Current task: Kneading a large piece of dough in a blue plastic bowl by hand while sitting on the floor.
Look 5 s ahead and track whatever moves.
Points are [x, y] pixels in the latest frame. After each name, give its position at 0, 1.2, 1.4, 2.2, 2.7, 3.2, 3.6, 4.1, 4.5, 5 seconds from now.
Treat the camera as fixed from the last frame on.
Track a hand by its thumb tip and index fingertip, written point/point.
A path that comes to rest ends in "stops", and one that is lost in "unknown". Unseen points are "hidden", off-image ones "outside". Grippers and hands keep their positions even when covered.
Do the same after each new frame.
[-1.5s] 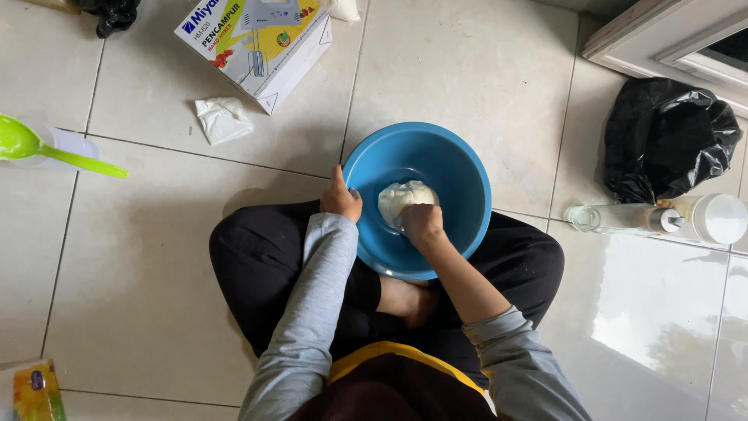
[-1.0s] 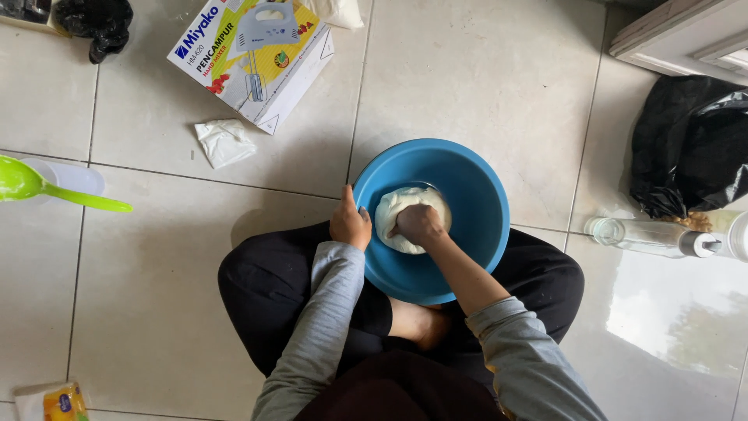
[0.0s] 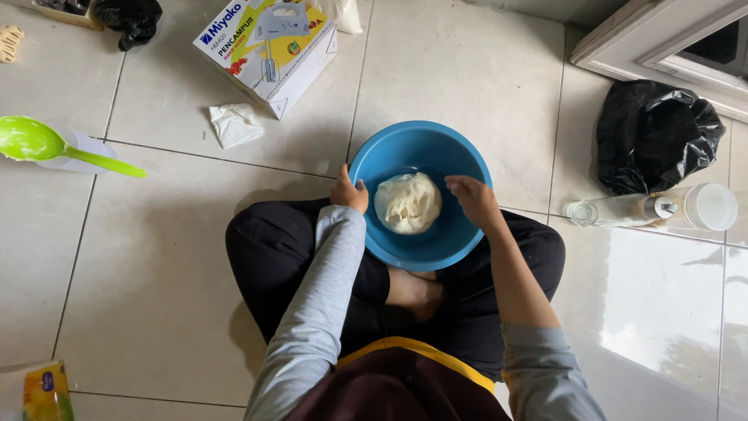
white dough: [408, 203] [399, 190] [408, 185] [404, 188] [402, 180] [401, 178] [400, 201] [409, 218] [426, 224] [405, 185]
right hand: [453, 183]/[446, 178] [399, 149]/[394, 160] [381, 165]/[388, 171] [430, 164]/[443, 171] [399, 168]/[426, 157] [405, 160]/[425, 151] [399, 207]/[417, 190] [410, 235]/[409, 214] [457, 246]/[445, 208] [381, 222]/[378, 206]

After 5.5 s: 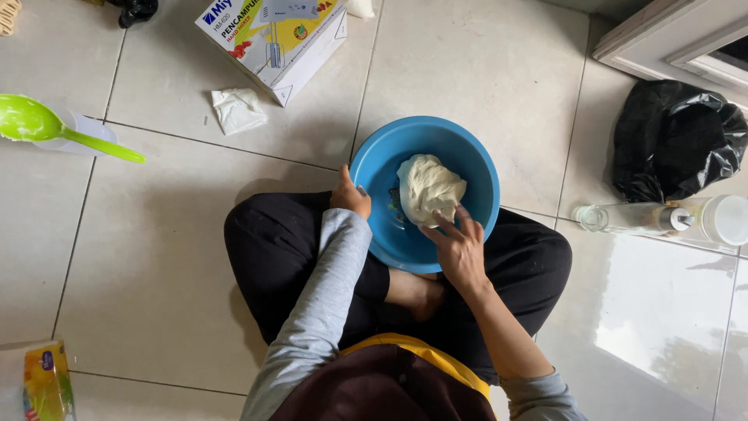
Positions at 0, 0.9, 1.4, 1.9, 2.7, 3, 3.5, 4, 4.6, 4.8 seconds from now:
white dough: [430, 191] [410, 225] [413, 230] [416, 207] [416, 216] [417, 221] [413, 202] stops
right hand: [433, 230]/[421, 226] [395, 211]/[409, 209] [391, 244]/[392, 218] [384, 183]/[399, 181] [387, 198]/[398, 184] [394, 243]/[386, 223] [382, 178]/[392, 171] [437, 155]/[433, 149] [456, 193]/[465, 192] [453, 182]/[457, 190]

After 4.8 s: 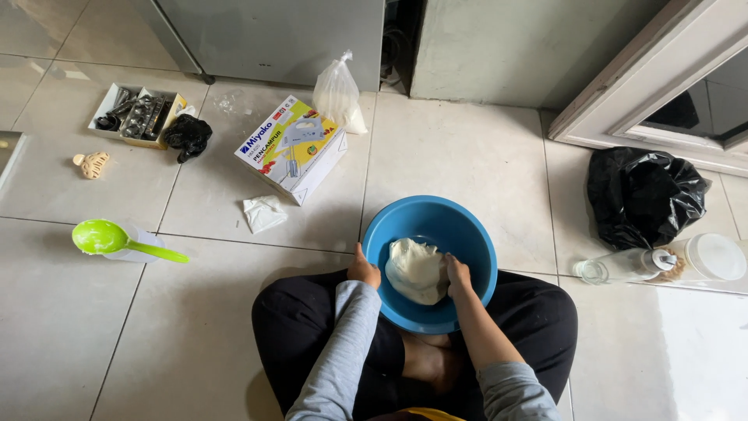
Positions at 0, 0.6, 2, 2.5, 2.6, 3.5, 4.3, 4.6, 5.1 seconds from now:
white dough: [416, 270] [403, 269] [413, 289] [425, 279] [425, 267] [409, 275] [397, 254] [405, 279] [411, 270]
right hand: [448, 251]/[454, 259] [395, 240]/[394, 239] [398, 288]/[406, 270] [424, 256]/[423, 259] [440, 248]/[430, 250] [403, 290]/[404, 273] [383, 250]/[392, 240] [422, 290]/[415, 282] [420, 234]/[418, 233]

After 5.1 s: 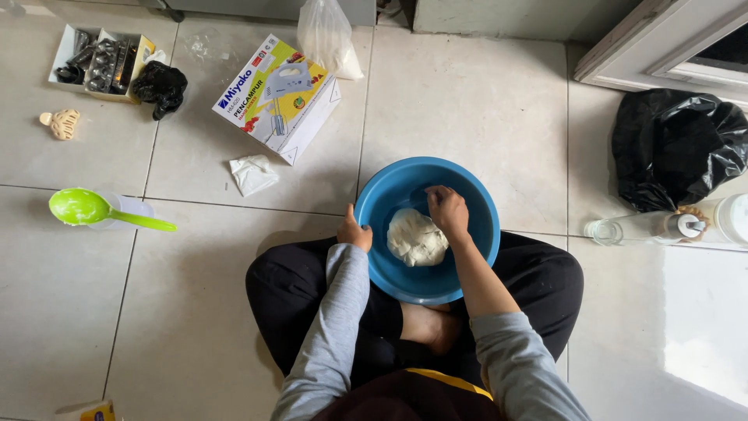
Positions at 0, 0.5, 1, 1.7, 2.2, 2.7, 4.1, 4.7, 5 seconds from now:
white dough: [416, 237] [424, 264] [421, 230] [414, 249] [429, 220] [409, 245] [404, 245] [409, 250] [415, 257]
left hand: [364, 224]/[349, 205] [362, 220]/[347, 202] [364, 204]/[352, 203] [364, 202]/[349, 201] [361, 217]/[347, 202] [367, 203]/[355, 206] [363, 195]/[357, 204] [370, 201]/[352, 201] [370, 202]/[353, 203]
right hand: [427, 199]/[425, 196] [400, 261]/[414, 261] [401, 201]/[420, 202] [412, 272]/[411, 239] [433, 225]/[450, 208] [429, 255]/[428, 255] [376, 238]/[382, 231] [402, 256]/[394, 250] [398, 268]/[403, 252]

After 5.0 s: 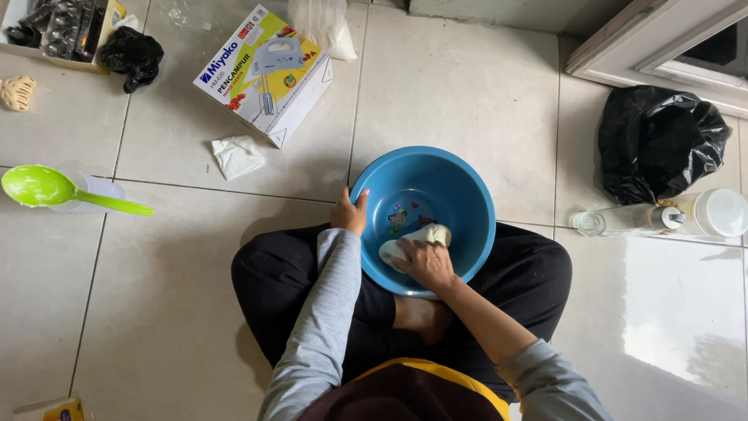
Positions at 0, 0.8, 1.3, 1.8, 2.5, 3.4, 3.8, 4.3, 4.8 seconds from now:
white dough: [413, 247] [406, 230] [410, 230] [401, 241] [404, 223] [407, 242] [413, 243] [409, 230] [406, 218]
left hand: [367, 190]/[349, 190] [366, 192]/[348, 191] [369, 193]/[350, 192] [368, 194]/[350, 193] [368, 197]/[351, 196] [369, 199]/[350, 192] [368, 199]/[351, 192] [364, 203]/[347, 195] [362, 213]/[339, 202]
right hand: [395, 258]/[400, 242] [382, 198]/[383, 194] [447, 194]/[441, 211] [373, 230]/[381, 222] [377, 203]/[383, 199] [384, 231]/[393, 233] [429, 257]/[434, 256] [402, 240]/[405, 246] [394, 222]/[401, 222]

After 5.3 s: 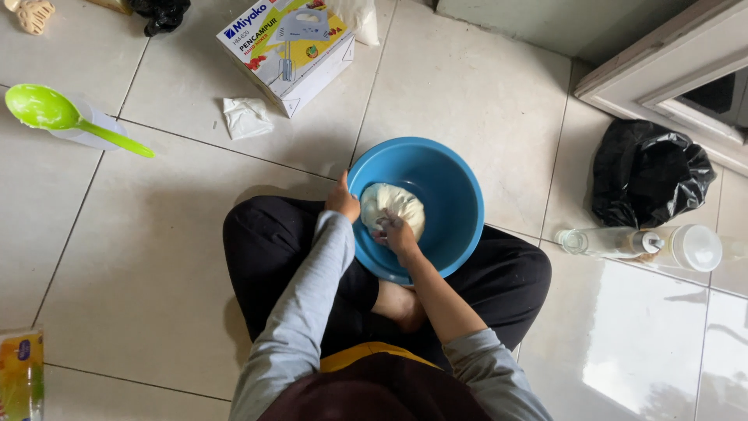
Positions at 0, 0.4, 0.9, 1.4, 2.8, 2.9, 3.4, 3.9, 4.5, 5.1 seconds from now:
white dough: [392, 212] [384, 207] [387, 228] [394, 230] [397, 216] [396, 215] [399, 217] [408, 226] [405, 214] [398, 221]
right hand: [385, 221]/[388, 210] [409, 184]/[406, 186] [355, 205]/[372, 200] [407, 245]/[412, 242] [405, 235]/[401, 222] [406, 246]/[400, 233] [378, 231]/[380, 220] [413, 241]/[413, 243] [432, 226]/[429, 225] [414, 220]/[417, 216]

